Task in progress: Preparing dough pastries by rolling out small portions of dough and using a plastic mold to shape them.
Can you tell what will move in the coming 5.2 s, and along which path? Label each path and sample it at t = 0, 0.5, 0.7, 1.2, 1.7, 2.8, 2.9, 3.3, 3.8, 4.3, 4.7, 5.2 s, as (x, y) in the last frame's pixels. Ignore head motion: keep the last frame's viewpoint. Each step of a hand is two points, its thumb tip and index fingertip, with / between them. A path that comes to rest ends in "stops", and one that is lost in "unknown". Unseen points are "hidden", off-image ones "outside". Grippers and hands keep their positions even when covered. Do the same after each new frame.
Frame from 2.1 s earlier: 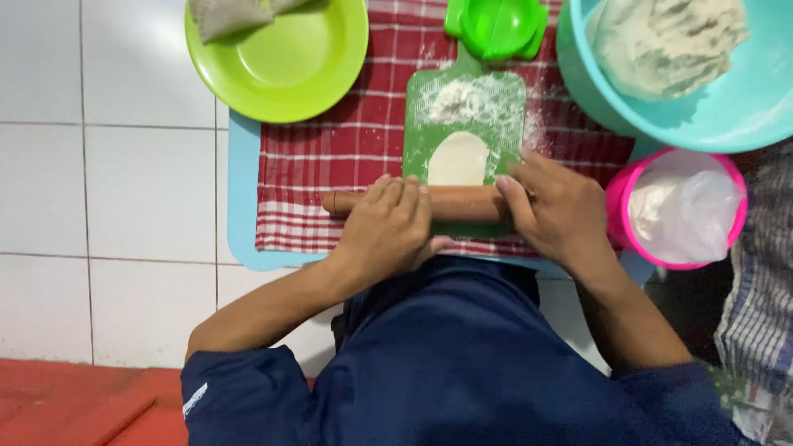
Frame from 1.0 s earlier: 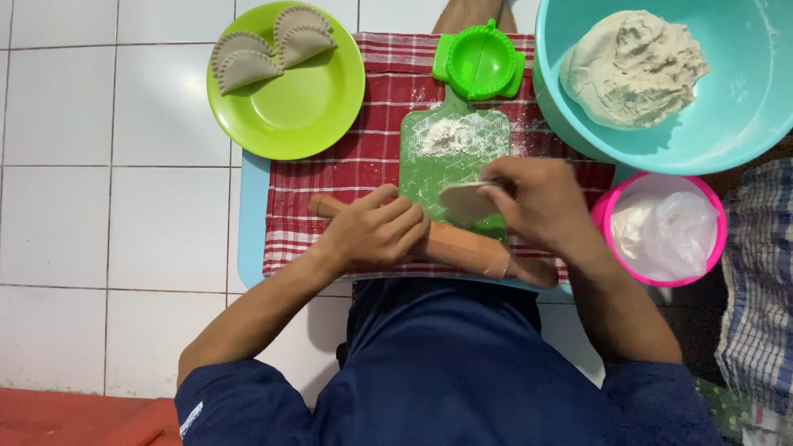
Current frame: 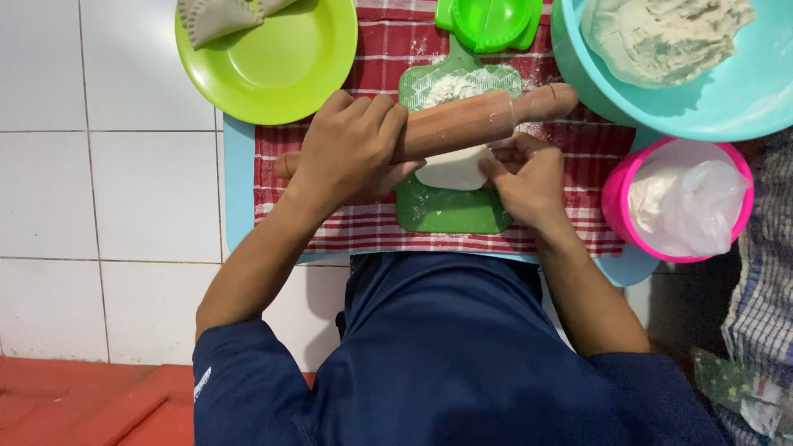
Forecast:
wooden rolling pin: (428, 131) (442, 136) (439, 149) (443, 131) (446, 159) (441, 196) (443, 198) (445, 203) (433, 217) (437, 125) (444, 130) (441, 148)
flat dough round: (454, 168) (459, 160) (459, 160) (459, 160) (459, 160) (459, 160) (459, 160) (440, 157) (505, 139) (462, 164) (455, 168) (455, 168)
left hand: (412, 159)/(401, 111) (442, 154)/(433, 114) (465, 154)/(415, 98) (473, 132)/(436, 46) (464, 203)/(433, 106) (443, 242)/(422, 182) (440, 218)/(427, 175) (432, 208)/(422, 185) (399, 190)/(402, 187) (405, 149)/(396, 113) (418, 150)/(412, 114) (451, 170)/(408, 90)
right hand: (484, 162)/(494, 152) (506, 110)/(511, 93) (486, 141)/(517, 95) (500, 109)/(534, 59) (484, 164)/(517, 107) (494, 189)/(502, 175) (478, 160)/(480, 137) (454, 146)/(460, 128) (514, 137)/(516, 114) (504, 167)/(506, 152) (506, 165)/(505, 160) (484, 154)/(518, 116)

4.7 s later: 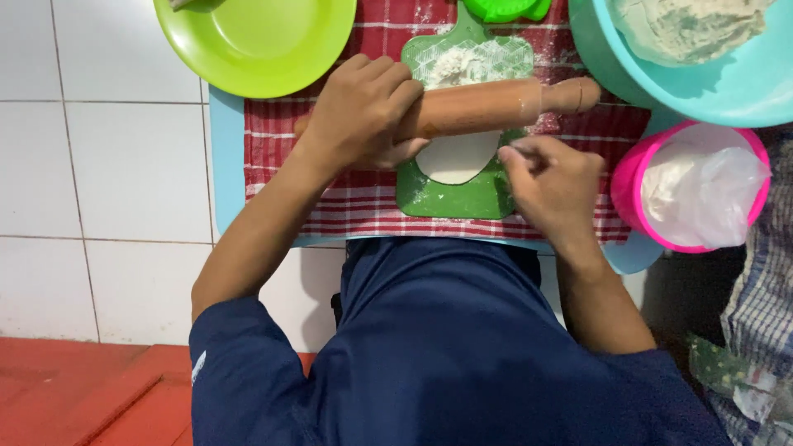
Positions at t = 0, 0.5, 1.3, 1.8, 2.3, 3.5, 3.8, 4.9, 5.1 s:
wooden rolling pin: (446, 111) (442, 131) (449, 103) (449, 145) (444, 197) (443, 175) (408, 183) (448, 117) (455, 133)
flat dough round: (457, 152) (457, 152) (468, 109) (460, 164) (462, 198) (502, 139) (545, 119) (467, 145) (467, 145)
left hand: (418, 133)/(413, 94) (454, 155)/(407, 68) (459, 109)/(443, 22) (451, 189)/(422, 92) (439, 295)/(412, 195) (424, 143)/(430, 139) (356, 116)/(360, 88) (430, 146)/(410, 103) (457, 166)/(415, 85)
right hand: (511, 151)/(511, 146) (488, 138)/(526, 98) (522, 65)/(551, 12) (502, 143)/(533, 83) (520, 223)/(518, 207) (538, 101)/(521, 99) (587, 84)/(565, 96) (507, 87)/(525, 51) (501, 123)/(539, 76)

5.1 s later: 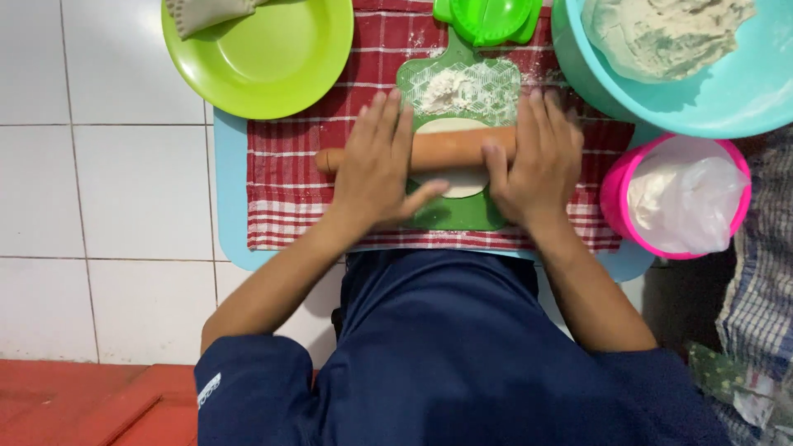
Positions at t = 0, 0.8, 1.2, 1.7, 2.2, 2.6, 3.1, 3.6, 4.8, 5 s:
wooden rolling pin: (444, 150) (444, 170) (447, 126) (444, 204) (438, 189) (443, 195) (428, 207) (433, 191) (437, 138) (441, 178)
flat dough round: (451, 171) (451, 171) (451, 171) (451, 171) (451, 171) (433, 151) (450, 165) (485, 154) (446, 169) (446, 169)
left hand: (447, 181)/(404, 105) (451, 243)/(416, 143) (452, 149)/(404, 61) (437, 293)/(405, 205) (419, 228)/(410, 169) (418, 195)/(416, 179) (408, 195)/(412, 187) (369, 171)/(364, 167) (433, 148)/(413, 123) (448, 217)/(409, 135)
right hand: (488, 141)/(523, 96) (487, 177)/(524, 126) (491, 93)/(525, 50) (499, 228)/(516, 202) (481, 149)/(480, 128) (448, 150)/(456, 129) (475, 153)/(478, 145) (511, 161)/(509, 143) (471, 100)/(498, 64) (473, 176)/(518, 129)

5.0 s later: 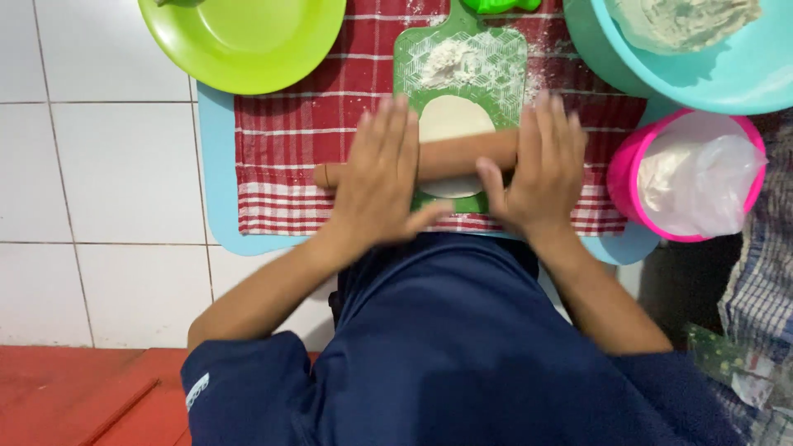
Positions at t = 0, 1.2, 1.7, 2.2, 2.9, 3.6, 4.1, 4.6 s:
wooden rolling pin: (446, 159) (454, 175) (451, 200) (448, 182) (448, 177) (420, 146) (366, 54) (350, 89)
flat dough round: (455, 133) (470, 172) (464, 194) (454, 190) (483, 156) (572, 100) (539, 143) (490, 260)
left hand: (453, 200)/(411, 113) (455, 245)/(420, 148) (448, 282)/(411, 182) (394, 187)/(409, 129) (402, 153)/(427, 123) (352, 147)/(323, 120) (370, 125)/(322, 124) (460, 226)/(488, 149)
right hand: (480, 156)/(528, 105) (494, 191)/(532, 141) (525, 223)/(526, 206) (456, 213)/(452, 163) (483, 142)/(475, 131) (601, 87)/(582, 93) (564, 111)/(547, 119) (486, 184)/(476, 184)

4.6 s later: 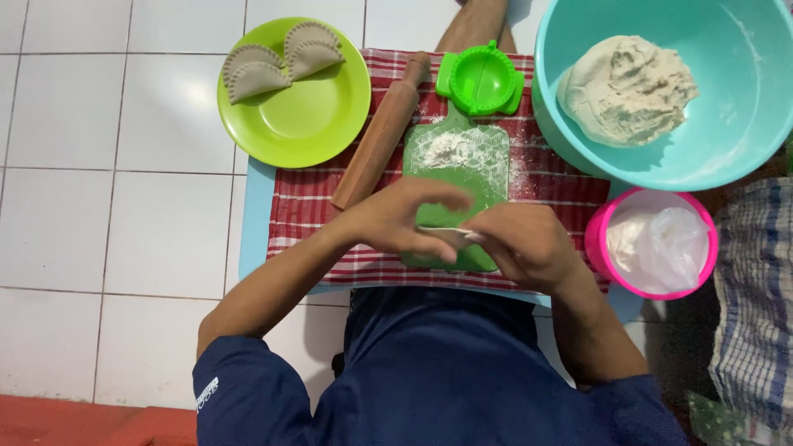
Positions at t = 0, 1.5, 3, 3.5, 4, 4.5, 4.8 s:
flat dough round: (451, 237) (510, 210) (458, 152) (462, 141) (467, 143) (431, 129) (448, 107)
green plastic dumpling mold: (480, 79) (486, 74) (489, 113) (492, 119) (498, 121) (457, 143) (473, 135)
left hand: (450, 264)/(473, 205) (464, 45)/(455, 43) (395, 153)/(416, 136) (414, 163)/(416, 154) (423, 173)/(414, 134) (451, 169)/(441, 149) (453, 155)/(456, 124)
right hand: (471, 230)/(463, 230) (553, 201)/(511, 175) (499, 157)/(511, 111) (502, 147)/(524, 114) (527, 138)/(523, 114) (453, 194)/(474, 159) (476, 171)/(517, 112)

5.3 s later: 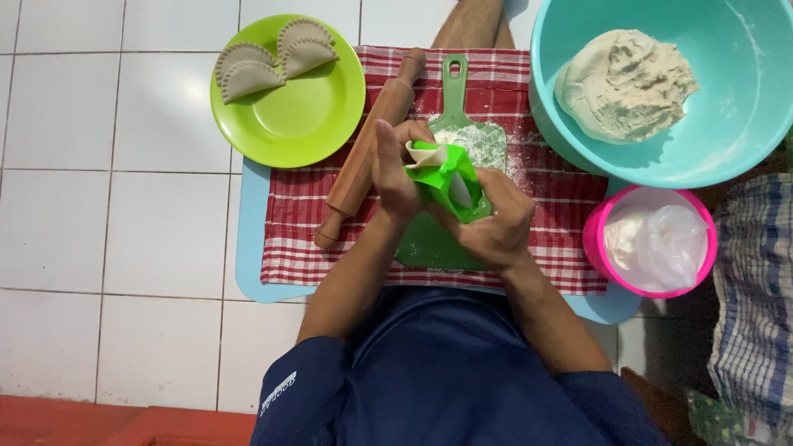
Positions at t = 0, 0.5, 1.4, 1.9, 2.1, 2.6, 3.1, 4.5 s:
flat dough round: (428, 156) (447, 177) (452, 194) (444, 191) (441, 183) (457, 190) (501, 147) (470, 172)
green plastic dumpling mold: (447, 180) (464, 191) (468, 204) (464, 204) (460, 201) (465, 193) (486, 161) (462, 164)
left hand: (375, 126)/(433, 151) (419, 146)/(459, 171) (445, 165)/(468, 180) (438, 161)/(463, 180) (424, 154)/(458, 177) (437, 165)/(463, 174) (479, 185)/(478, 150) (480, 174)/(469, 143)
right hand: (426, 198)/(455, 171) (567, 234)/(601, 179) (580, 78)/(582, 57) (630, 112)/(638, 67) (632, 114)/(647, 36) (460, 215)/(477, 176) (483, 189)/(510, 164) (479, 170)/(479, 160)

